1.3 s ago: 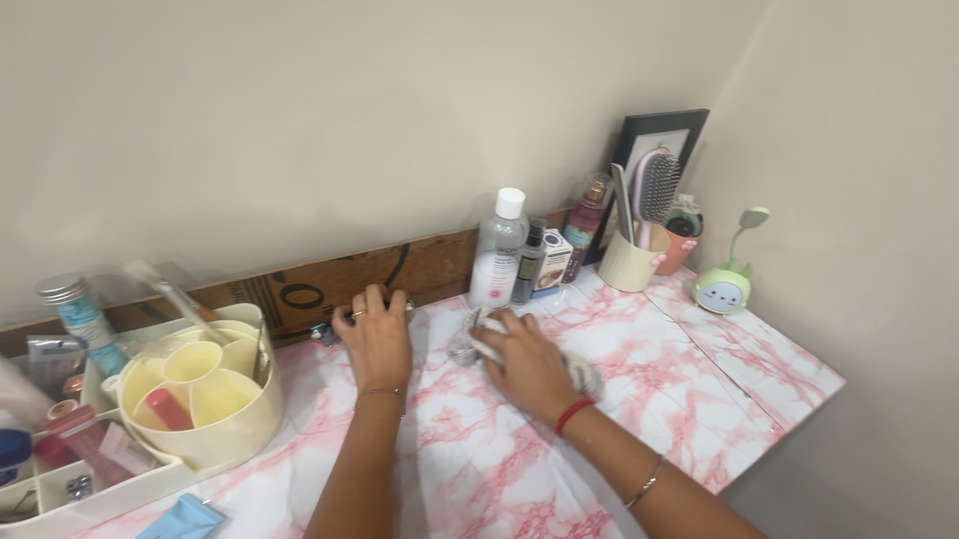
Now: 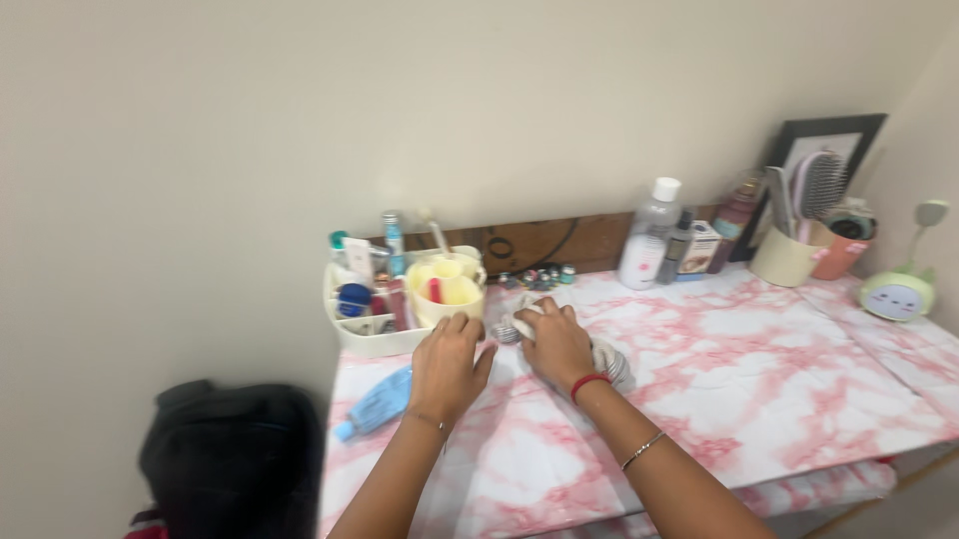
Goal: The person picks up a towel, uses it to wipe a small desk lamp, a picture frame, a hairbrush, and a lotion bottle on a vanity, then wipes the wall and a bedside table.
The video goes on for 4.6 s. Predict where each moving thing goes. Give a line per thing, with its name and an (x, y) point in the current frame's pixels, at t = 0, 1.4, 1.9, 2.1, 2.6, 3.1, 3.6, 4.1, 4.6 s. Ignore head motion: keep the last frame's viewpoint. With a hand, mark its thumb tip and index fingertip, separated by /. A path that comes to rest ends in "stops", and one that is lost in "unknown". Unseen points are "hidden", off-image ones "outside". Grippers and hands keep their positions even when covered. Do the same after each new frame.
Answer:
light grey towel with striped edge: (562, 344) (541, 340) (541, 331) (599, 343) (679, 352) (487, 453) (403, 520) (606, 435) (794, 424)
blue cream tube: (381, 403) (410, 367) (411, 363) (409, 362) (404, 365) stops
left hand: (490, 348)/(478, 338) (406, 375)/(398, 342) (412, 375)/(403, 343) (413, 376)/(404, 344) (400, 389)/(391, 354) (286, 396)/(289, 390) (258, 346)/(287, 348) (569, 330)/(565, 329) (741, 349)/(719, 322)
right hand: (528, 342)/(516, 317) (504, 329)/(500, 306) (511, 321)/(498, 302) (572, 340)/(561, 319) (656, 327)/(662, 303) (441, 443)/(451, 404) (397, 420)/(397, 384) (602, 389)/(591, 349) (825, 362)/(805, 332)

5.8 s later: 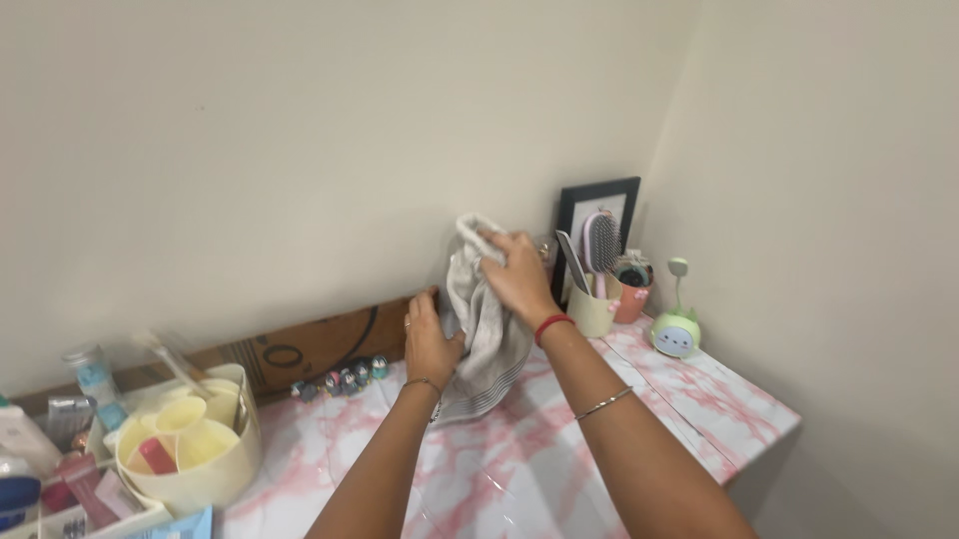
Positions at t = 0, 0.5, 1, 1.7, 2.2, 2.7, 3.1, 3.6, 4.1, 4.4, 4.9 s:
light grey towel with striped edge: (482, 322) (518, 291) (476, 401) (468, 433) stops
left hand: (461, 331)/(434, 287) (464, 321)/(437, 272) (418, 328)/(405, 306) (306, 389)/(299, 380) (321, 392)/(316, 385) (334, 395)/(301, 386) (328, 402)/(297, 392) (314, 392)/(305, 392) (314, 388)/(297, 386) (317, 390)/(294, 383) (321, 398)/(317, 378)
right hand: (486, 260)/(482, 230) (512, 243)/(513, 224) (456, 367)/(442, 362) (368, 383)/(369, 361) (371, 376)/(366, 361) (378, 372)/(381, 354) (383, 368)/(383, 342) (312, 394)/(318, 380) (324, 395)/(320, 373) (334, 404)/(337, 368) (343, 401)/(344, 373)

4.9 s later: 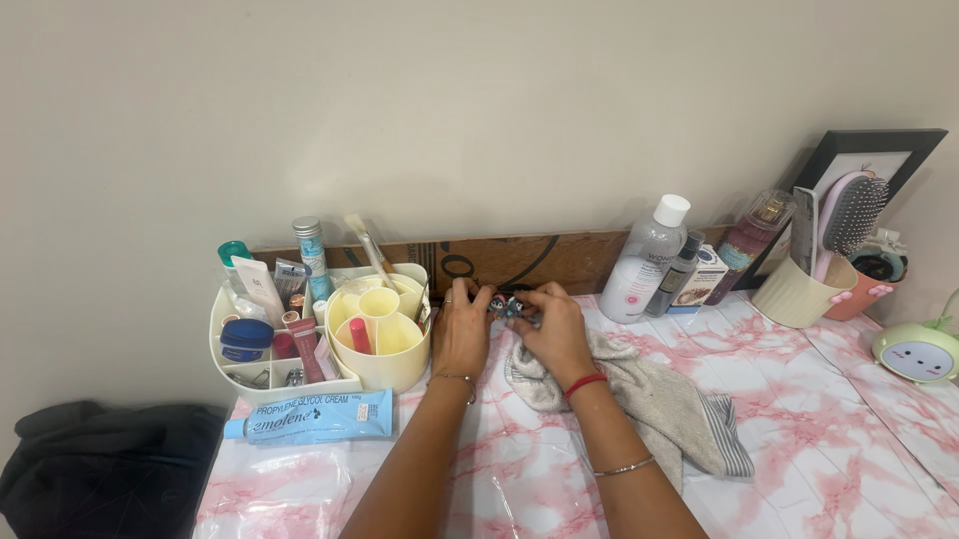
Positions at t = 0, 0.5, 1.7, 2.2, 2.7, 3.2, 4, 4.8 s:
light grey towel with striped edge: (638, 395) (638, 395) (638, 395) (610, 398) (607, 407) (540, 494) hidden hidden
left hand: (491, 316)/(491, 295) (490, 314)/(492, 299) (491, 311)/(487, 296) (503, 314)/(490, 291) (527, 347)/(520, 335) (75, 517)/(79, 517) unknown
right hand: (512, 325)/(516, 297) (516, 320)/(516, 299) (513, 313)/(521, 289) (557, 357)/(557, 310) (578, 403)/(589, 362) (498, 485)/(533, 457) unknown

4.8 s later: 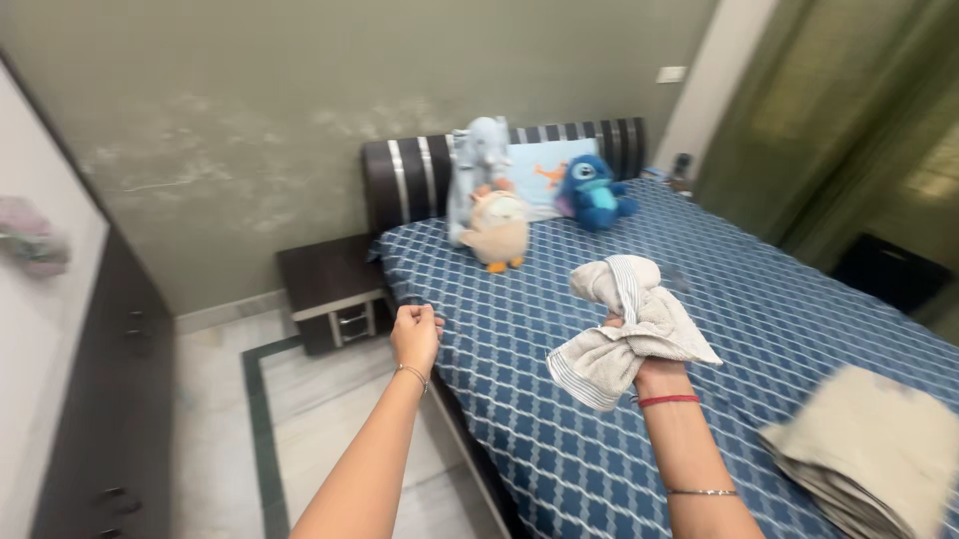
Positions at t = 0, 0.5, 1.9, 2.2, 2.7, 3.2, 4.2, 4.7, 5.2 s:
light grey towel with striped edge: (629, 329) (476, 213) (477, 282) (466, 273) (394, 240) (358, 248) (326, 237) (330, 259) (344, 237)
left hand: (429, 305)/(430, 313) (352, 228)/(353, 235) (431, 341)/(425, 343) (412, 332)/(403, 335) (339, 295)/(332, 298) (308, 280)/(291, 266) (272, 297)/(266, 301) (268, 272)/(277, 278) (261, 269)/(278, 282)
right hand: (634, 272)/(615, 270) (479, 159)/(466, 157) (486, 268)/(481, 269) (477, 259)/(471, 260) (399, 222)/(395, 225) (359, 238)/(366, 235) (340, 230)/(341, 230) (327, 270)/(322, 257) (351, 236)/(355, 230)

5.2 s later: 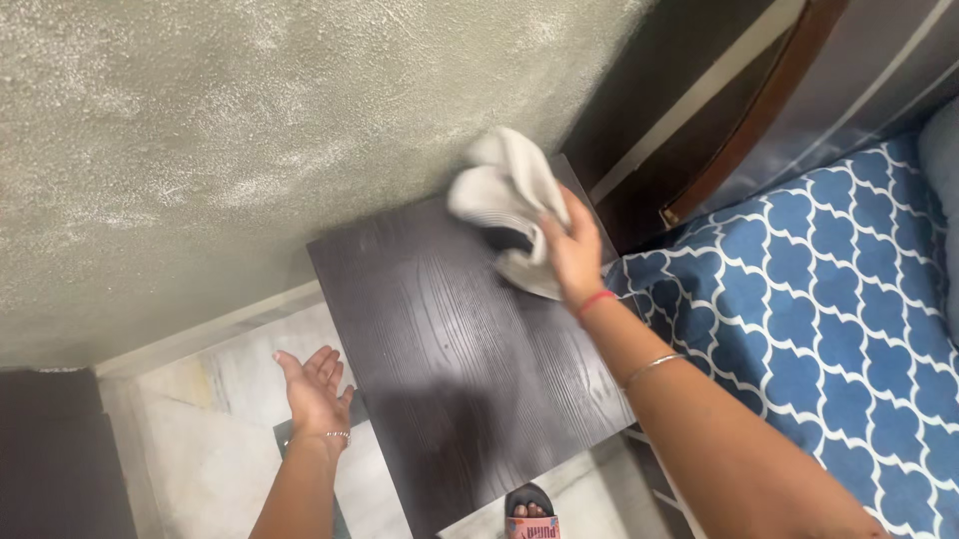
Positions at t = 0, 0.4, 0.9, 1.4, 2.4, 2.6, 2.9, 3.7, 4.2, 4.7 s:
light grey towel with striped edge: (512, 202) (387, 334) (627, 295) (536, 360) outside hidden hidden hidden hidden hidden
left hand: (273, 354)/(328, 347) (264, 403)/(318, 391) (347, 421)/(371, 405) (330, 465)/(373, 429) (483, 467)/(530, 394) outside unknown
right hand: (544, 219)/(555, 188) (380, 391)/(377, 360) (633, 339)/(634, 301) (536, 430)/(525, 384) outside unknown

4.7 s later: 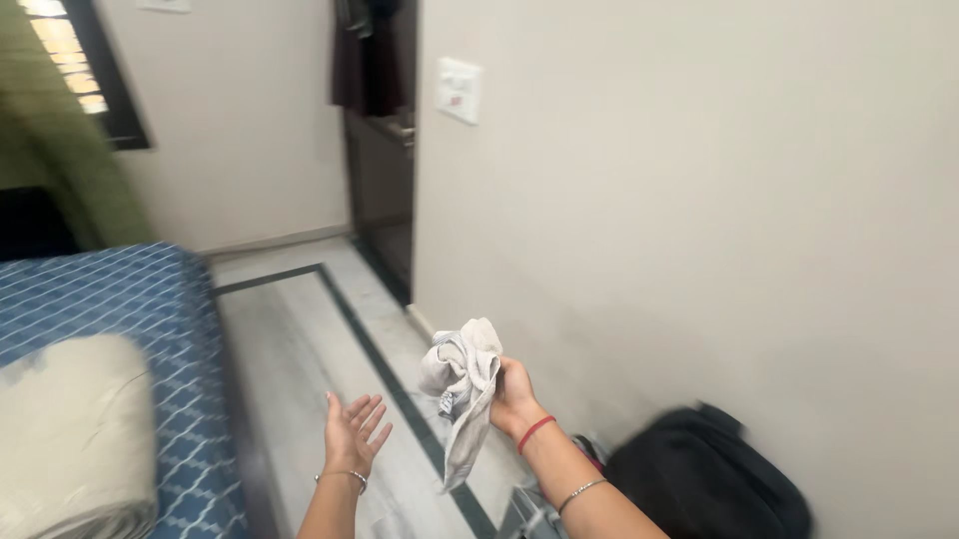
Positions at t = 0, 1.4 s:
light grey towel with striped edge: (462, 389) (363, 110)
left hand: (328, 394)/(366, 398) (322, 84)/(337, 102)
right hand: (488, 355)/(463, 351) (370, 92)/(375, 90)

